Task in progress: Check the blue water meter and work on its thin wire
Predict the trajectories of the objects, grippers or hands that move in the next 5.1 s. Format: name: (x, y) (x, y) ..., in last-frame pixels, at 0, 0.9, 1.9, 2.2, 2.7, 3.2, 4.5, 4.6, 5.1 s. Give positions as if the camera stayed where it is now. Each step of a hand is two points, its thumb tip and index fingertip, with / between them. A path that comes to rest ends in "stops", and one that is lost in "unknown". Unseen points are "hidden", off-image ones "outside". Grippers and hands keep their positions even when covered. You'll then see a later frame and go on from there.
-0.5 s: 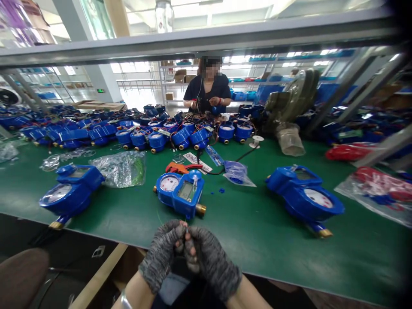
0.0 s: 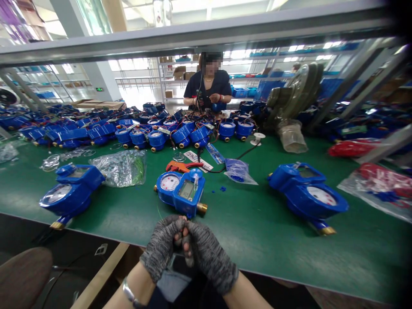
blue water meter: (181, 191) (182, 190) (165, 210) (183, 213) (163, 195) stops
thin green wire with small seal: (185, 221) (191, 213) (196, 218) (238, 242) (214, 224) (207, 220) (184, 240) (188, 238) (189, 245)
left hand: (186, 218)/(184, 232) (179, 222)/(167, 202) (188, 261)/(185, 251) (178, 211)/(182, 200) (151, 185)/(156, 181) (156, 185)/(159, 182) (169, 269)/(175, 263) (170, 255)/(174, 250) (176, 244)/(174, 240)
right hand: (187, 224)/(181, 235) (202, 185)/(203, 170) (187, 238)/(182, 253) (248, 223)/(238, 225) (219, 225)/(215, 219) (211, 216)/(209, 214) (187, 242)/(184, 226) (193, 237)/(190, 225) (190, 251)/(193, 236)

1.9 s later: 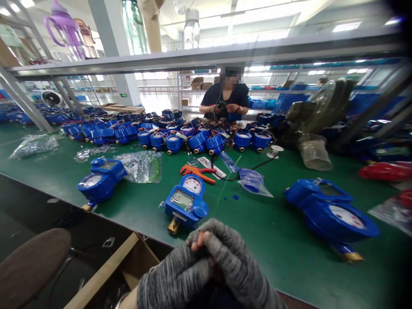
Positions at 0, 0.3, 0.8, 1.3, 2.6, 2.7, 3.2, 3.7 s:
blue water meter: (187, 203) (201, 208) (181, 192) stops
thin green wire with small seal: (213, 215) (251, 244) (228, 225) (221, 220) (198, 236) (202, 234) (201, 242) (199, 242)
left hand: (204, 251)/(200, 244) (194, 208)/(198, 199) (171, 182)/(174, 180) (175, 182)/(177, 181) (184, 258)/(188, 256) (185, 247)/(188, 244) (190, 239)/(188, 236) (188, 236)/(186, 234)
right hand: (206, 229)/(200, 241) (263, 226)/(252, 228) (233, 225)/(229, 221) (225, 217)/(223, 215) (200, 238)/(198, 223) (206, 235)/(204, 223) (202, 247)/(205, 235) (200, 249)/(204, 237)

